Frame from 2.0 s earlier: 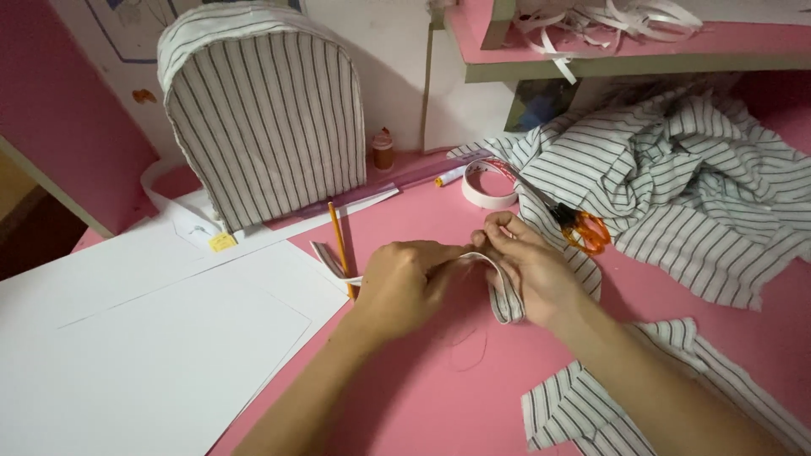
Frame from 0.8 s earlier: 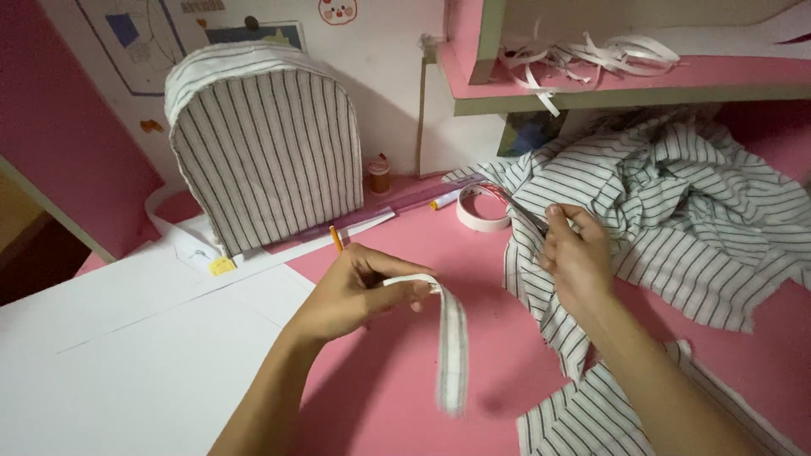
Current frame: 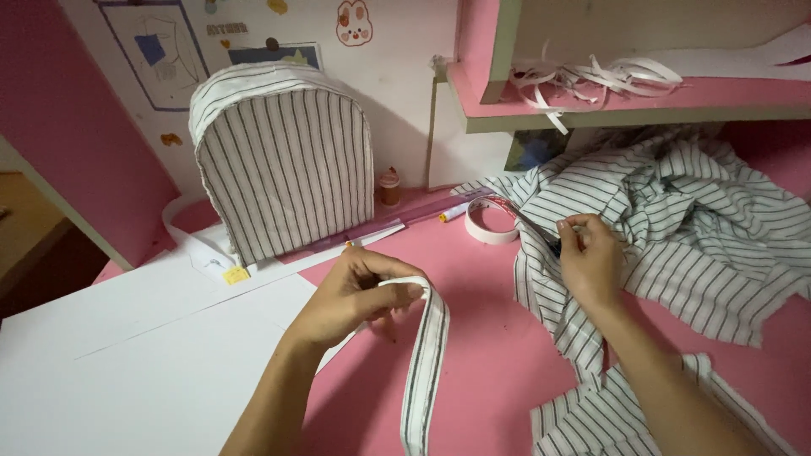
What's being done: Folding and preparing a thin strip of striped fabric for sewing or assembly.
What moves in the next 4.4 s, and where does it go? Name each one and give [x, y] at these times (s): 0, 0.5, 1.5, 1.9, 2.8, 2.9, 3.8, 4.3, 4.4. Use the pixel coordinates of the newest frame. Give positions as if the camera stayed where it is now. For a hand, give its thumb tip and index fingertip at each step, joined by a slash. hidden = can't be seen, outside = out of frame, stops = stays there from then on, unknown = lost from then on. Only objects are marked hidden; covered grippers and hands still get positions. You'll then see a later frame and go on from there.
thin striped fabric strip: [422, 285] [410, 304] [451, 277] [460, 277] [455, 297] [457, 298] [457, 294] stops
left hand: [420, 297]/[436, 289] [409, 302]/[425, 300] [458, 287]/[449, 223] [472, 290]/[466, 253] [460, 315]/[468, 306] [456, 312]/[461, 306] [446, 303]/[459, 287] stops
right hand: [564, 226]/[563, 229] [572, 223]/[567, 229] [493, 260]/[487, 250] [494, 268]/[485, 272] [483, 307]/[480, 313] [485, 307]/[483, 314] [486, 302]/[484, 316] [482, 306]/[485, 320] [479, 307]/[484, 318]

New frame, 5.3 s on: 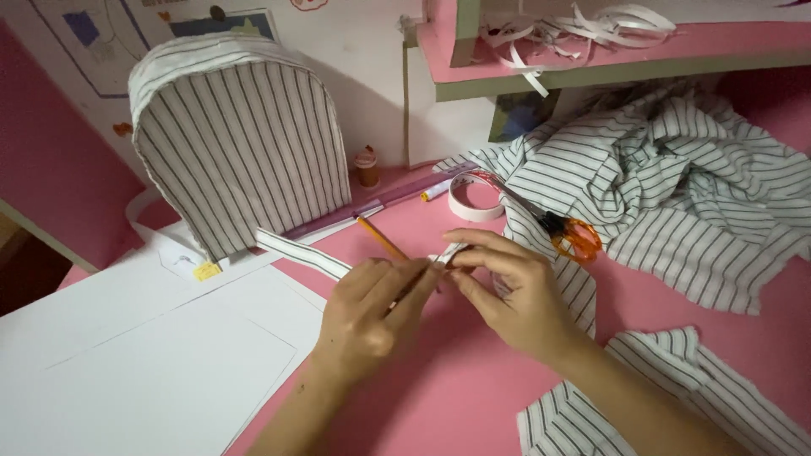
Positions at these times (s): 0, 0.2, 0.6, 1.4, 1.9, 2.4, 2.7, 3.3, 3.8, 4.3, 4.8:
thin striped fabric strip: [440, 258] [440, 260] [447, 260] [444, 256] [454, 255] [438, 258] [441, 261] [407, 243] [434, 267] [414, 253] [341, 227]
left hand: [433, 277]/[433, 273] [434, 283]/[435, 270] [433, 286]/[443, 275] [427, 271]/[430, 275] [429, 274]/[440, 265] [433, 276]/[438, 264] [437, 269]/[439, 271] [397, 251]/[407, 252] [436, 276]/[440, 276] [402, 268]/[408, 267] [336, 239]/[332, 241]
right hand: [455, 274]/[445, 264] [460, 276]/[453, 271] [466, 266]/[465, 258] [456, 268]/[444, 263] [460, 261]/[451, 260] [447, 264]/[444, 257] [439, 273]/[437, 271] [455, 252]/[462, 233] [454, 264]/[458, 275] [499, 234]/[494, 242] [531, 203]/[529, 207]

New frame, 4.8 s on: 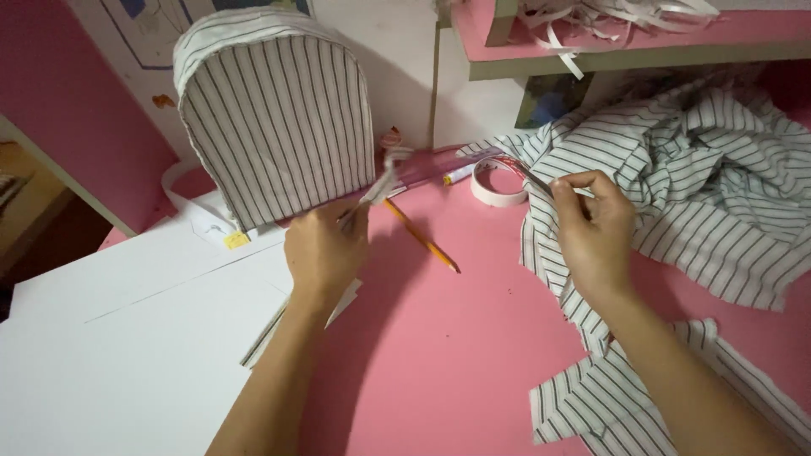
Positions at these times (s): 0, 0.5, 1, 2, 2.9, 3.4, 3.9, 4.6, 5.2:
thin striped fabric strip: [367, 201] [354, 195] [410, 225] [454, 271] [457, 272] [455, 269] [457, 268] [455, 258] [433, 239]
left hand: [362, 213]/[358, 215] [347, 200]/[350, 203] [412, 236]/[414, 244] [461, 276]/[462, 281] [451, 286]/[458, 286] [444, 286]/[454, 282] [445, 281]/[457, 277] [440, 271]/[451, 260] [420, 252]/[426, 240]
right hand: [558, 185]/[556, 188] [588, 167]/[587, 176] [604, 167]/[601, 165] [483, 283]/[502, 299] [486, 296]/[493, 302] [486, 295]/[487, 299] [490, 293]/[491, 299] [477, 278]/[481, 285] [516, 211]/[513, 212]

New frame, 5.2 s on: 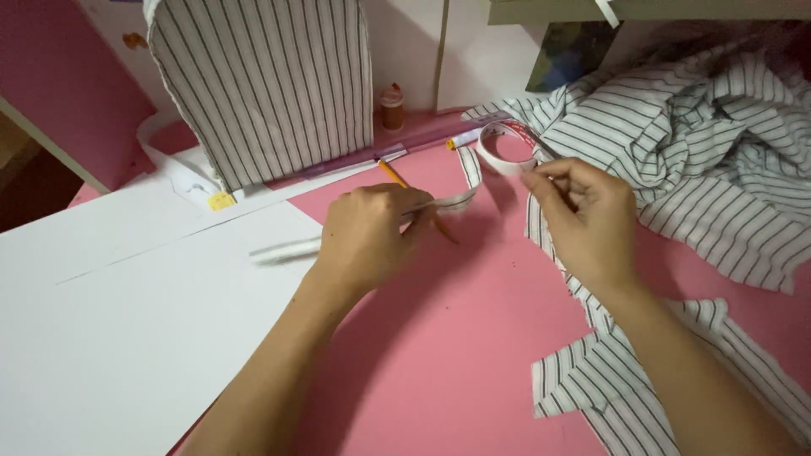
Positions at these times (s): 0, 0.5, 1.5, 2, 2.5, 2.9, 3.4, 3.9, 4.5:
thin striped fabric strip: [438, 204] [433, 187] [449, 211] [463, 233] [464, 237] [467, 236] [465, 235] [470, 228] [484, 202]
left hand: [423, 217]/[430, 205] [413, 194]/[416, 206] [441, 228]/[456, 222] [448, 244]/[467, 238] [454, 248]/[465, 250] [455, 246]/[465, 247] [453, 245]/[464, 247] [458, 240]/[462, 248] [469, 221]/[476, 210]
right hand: [531, 176]/[527, 178] [575, 144]/[581, 142] [521, 184]/[528, 185] [496, 241]/[495, 257] [498, 256]/[513, 278] [499, 259]/[514, 279] [498, 260]/[511, 273] [491, 244]/[509, 259] [491, 213]/[493, 215]

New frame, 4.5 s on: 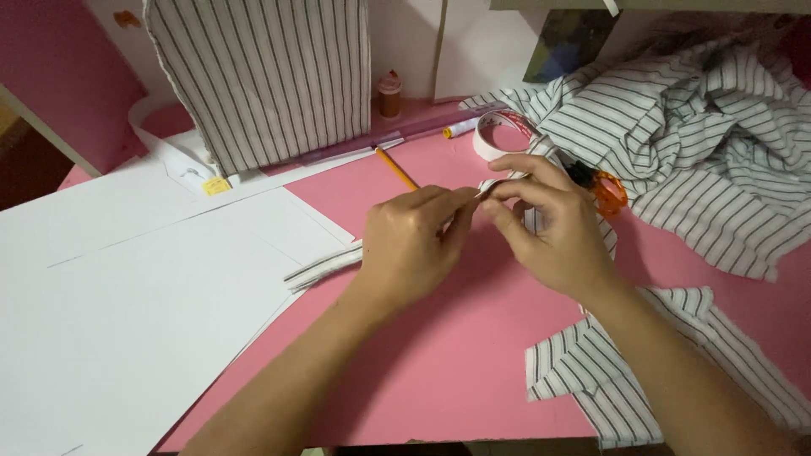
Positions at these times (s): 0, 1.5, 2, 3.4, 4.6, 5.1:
thin striped fabric strip: [482, 190] [485, 184] [470, 180] [458, 234] [450, 218] [455, 223]
sewing needle with thread: hidden [476, 195] [458, 172] hidden hidden hidden
left hand: [467, 209]/[473, 198] [448, 198]/[464, 188] [436, 201]/[454, 185] [444, 245]/[452, 247] [443, 239]/[440, 239] [448, 230]/[465, 220]
right hand: [488, 201]/[490, 203] [486, 200]/[490, 195] [481, 203]/[486, 200] [632, 133]/[625, 134] [647, 138]/[636, 135] [606, 137]/[607, 116]

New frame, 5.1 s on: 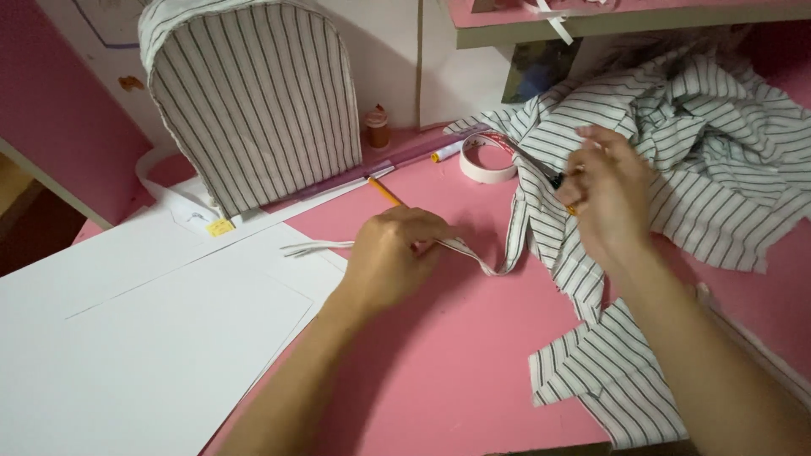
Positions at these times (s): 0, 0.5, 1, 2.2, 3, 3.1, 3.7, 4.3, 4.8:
thin striped fabric strip: [446, 242] [444, 236] [450, 228] [448, 229] [452, 227] [453, 226] [453, 230] [461, 212] [457, 206]
sewing needle with thread: hidden hidden [484, 223] [483, 223] [480, 227] [479, 226] [473, 227] [467, 218] [465, 214]
left hand: [441, 249]/[455, 239] [440, 229]/[451, 235] [462, 241]/[454, 214] [451, 241]/[462, 223] [452, 235]/[457, 227] [452, 235]/[457, 227] [451, 242]/[458, 232] [447, 225]/[453, 218] [447, 221]/[447, 216]
right hand: [578, 149]/[578, 130] [483, 227]/[481, 230] [489, 229]/[492, 231] [488, 227]/[494, 236] [487, 232]/[492, 240] [487, 231]/[492, 239] [480, 231]/[491, 239] [477, 219]/[479, 219] [479, 218]/[481, 217]

